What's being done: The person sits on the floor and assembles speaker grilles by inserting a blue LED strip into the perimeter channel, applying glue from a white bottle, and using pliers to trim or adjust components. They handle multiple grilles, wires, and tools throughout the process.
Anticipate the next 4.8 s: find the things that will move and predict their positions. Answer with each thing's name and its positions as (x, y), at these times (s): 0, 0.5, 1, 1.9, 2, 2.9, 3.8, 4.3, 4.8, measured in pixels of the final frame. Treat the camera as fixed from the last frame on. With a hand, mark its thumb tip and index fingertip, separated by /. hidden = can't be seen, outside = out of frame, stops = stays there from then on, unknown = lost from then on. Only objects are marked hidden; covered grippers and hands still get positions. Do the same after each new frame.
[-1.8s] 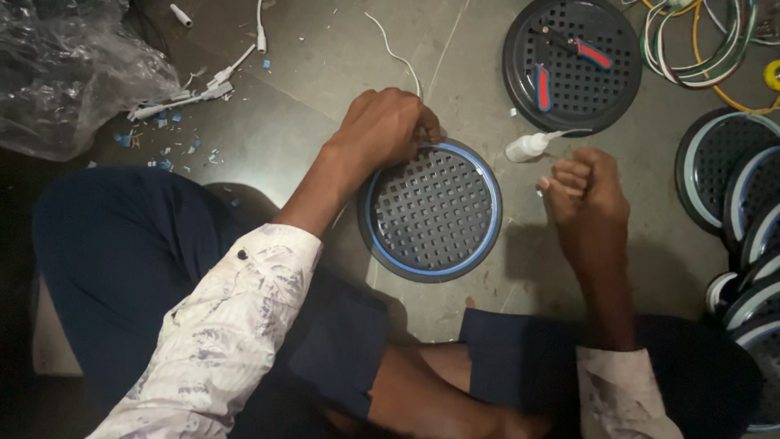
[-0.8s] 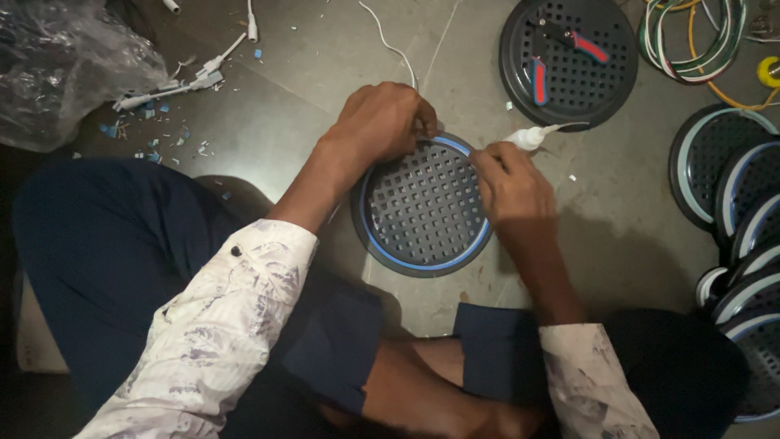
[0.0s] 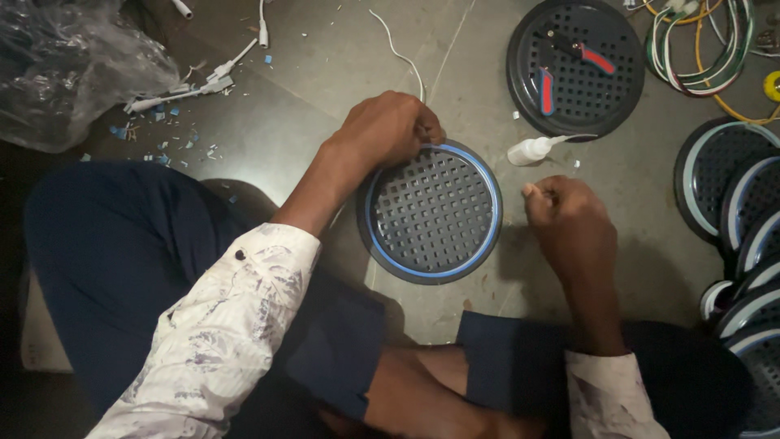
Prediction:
black grille with blue LED strip and white wire: (431, 211) (433, 211) (434, 207) (540, 232) (617, 257) (752, 402) (736, 385) stops
pliers with red and blue handles: (559, 49) (559, 49) (559, 49) (559, 49) (559, 49) (559, 49) (541, 57) (620, 159) (599, 165)
plain black perforated grille: (578, 66) (578, 66) (578, 66) (578, 66) (578, 66) (578, 66) (578, 66) (578, 66) (533, 65)
left hand: (409, 141)/(436, 139) (413, 140)/(441, 139) (371, 152)/(365, 141) (412, 172)/(421, 187) (407, 166)/(417, 179) (408, 130)/(400, 151) (411, 133)/(408, 131) (483, 59)/(444, 48) (506, 76)/(455, 31)
right hand: (531, 191)/(539, 194) (519, 194)/(528, 198) (496, 206)/(511, 213) (571, 260)/(651, 219) (642, 298)/(753, 266) (760, 417)/(769, 422) (565, 71)/(582, 45) (650, 179)/(656, 182) (639, 179)/(641, 180)

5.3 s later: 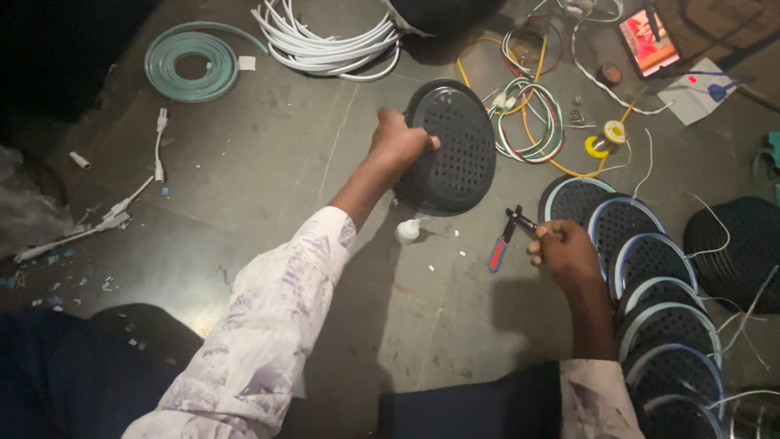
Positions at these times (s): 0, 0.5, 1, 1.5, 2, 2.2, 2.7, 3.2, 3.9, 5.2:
pliers with red and blue handles: (514, 222) (522, 217) (512, 239) (337, 264) (332, 255) (333, 257) (340, 250) (333, 252) (336, 250) (358, 256)
plain black perforated grille: (446, 145) (305, 139) (317, 255) (323, 251) (331, 247) stops
left hand: (433, 141)/(395, 120) (262, 98)/(258, 74) (304, 213)/(305, 199) (314, 211)/(311, 192) (322, 206)/(315, 182) (322, 205)/(316, 181) (325, 203)/(319, 177) (324, 204)/(320, 180) (325, 203)/(319, 179) (315, 205)/(311, 185)
right hand: (541, 230)/(539, 233) (538, 228)/(543, 221) (513, 265)/(515, 263) (378, 284)/(379, 271) (369, 277)/(373, 262) (367, 278)/(370, 262) (370, 273)/(374, 262) (370, 272)/(372, 261) (363, 272)/(369, 261) (395, 269)/(395, 266)

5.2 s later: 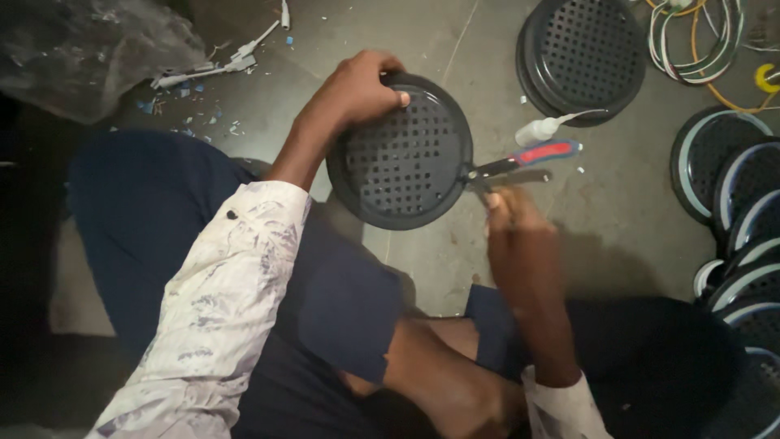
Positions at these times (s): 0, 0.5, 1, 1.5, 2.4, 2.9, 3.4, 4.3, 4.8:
pliers with red and blue handles: (481, 176) (515, 172) (504, 171) (486, 192) (435, 215) (439, 198) (437, 218) (461, 216) (486, 203)
plain black perforated grille: (400, 151) (394, 150) (392, 162) (397, 174) (401, 170) (401, 166) (400, 169) (402, 160) (406, 167)
left hand: (402, 100)/(399, 72) (418, 156)/(383, 68) (422, 173)/(393, 86) (423, 157)/(393, 91) (422, 138)/(398, 90) (422, 134)/(396, 89) (421, 137)/(393, 91) (418, 135)/(392, 83) (414, 114)/(401, 81)
right hand: (494, 198)/(491, 194) (493, 189)/(499, 182) (487, 191)/(501, 174) (470, 209)/(479, 204) (444, 226)/(450, 167) (449, 216)/(447, 158) (453, 238)/(445, 183) (471, 232)/(467, 196) (488, 224)/(491, 209)

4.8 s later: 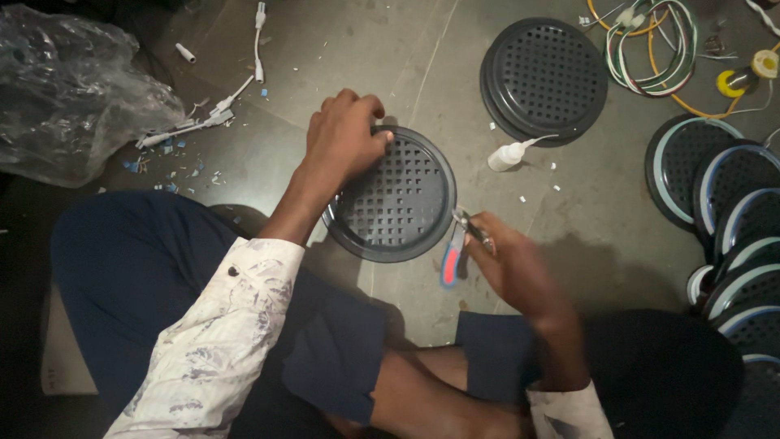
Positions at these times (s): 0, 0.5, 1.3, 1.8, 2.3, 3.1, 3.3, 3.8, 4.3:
pliers with red and blue handles: (464, 223) (473, 220) (453, 209) (444, 208) (438, 203) (431, 220) (447, 204) (435, 203) (442, 204)
plain black perforated grille: (389, 193) (393, 191) (397, 200) (395, 200) (398, 195) (393, 210) (395, 202) (391, 193) (397, 196)
left hand: (392, 143)/(379, 113) (388, 169)/(374, 122) (390, 178)/(371, 123) stops
right hand: (468, 243)/(469, 228) (474, 234)/(475, 231) (451, 221)/(466, 214) (450, 216)/(447, 205) (459, 217)/(449, 203) (453, 232)/(439, 211) (459, 216)/(452, 207) (453, 227)/(443, 206) (461, 216)/(451, 209)

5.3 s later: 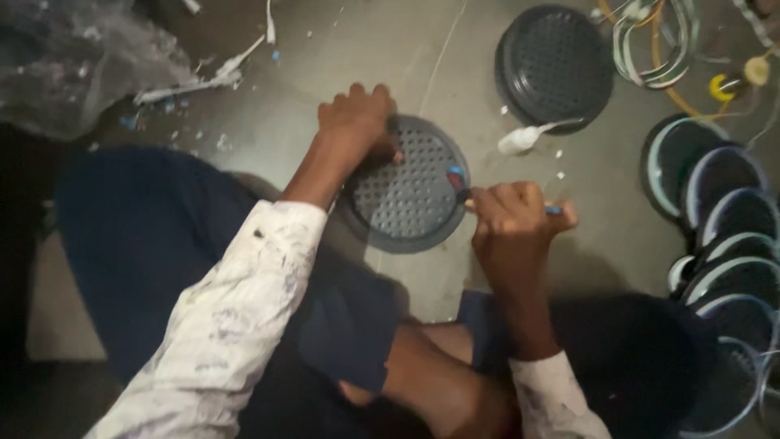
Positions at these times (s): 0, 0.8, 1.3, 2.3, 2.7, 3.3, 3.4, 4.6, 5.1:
pliers with red and blue handles: (466, 195) (465, 182) (465, 178) (457, 171) (462, 166) (455, 171) (462, 162) (457, 157) (471, 163)
right hand: (474, 204)/(462, 201) (482, 192)/(472, 184) (476, 193)/(467, 179) (472, 196)/(463, 176) (476, 181)/(469, 174) (468, 181)/(460, 167) (473, 179)/(465, 166) (468, 178)/(460, 163) (479, 175)/(473, 167)

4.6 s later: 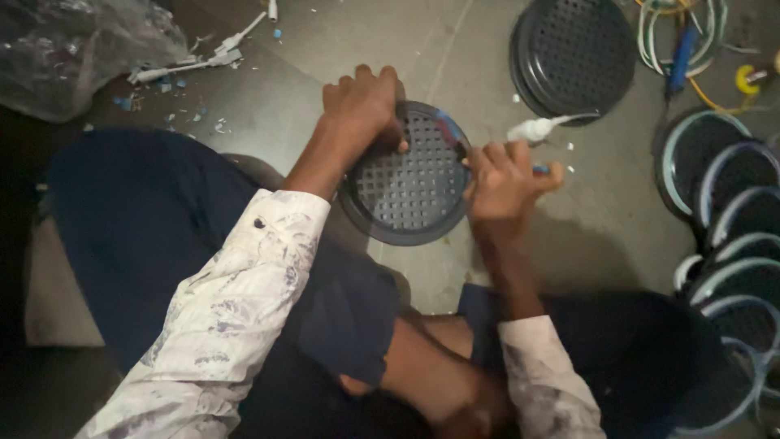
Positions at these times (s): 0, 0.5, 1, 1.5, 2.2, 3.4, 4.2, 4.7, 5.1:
pliers with red and blue handles: (464, 154) (479, 159) (486, 150) (462, 168) (456, 176) (467, 178) (470, 178) (458, 183) (453, 189)
right hand: (475, 175)/(468, 160) (487, 173)/(481, 164) (497, 161)/(492, 154) (478, 180)/(469, 171) (478, 189)/(466, 181) (473, 182)/(464, 198) (469, 191)/(478, 186) (461, 198)/(469, 191) (451, 205)/(462, 194)

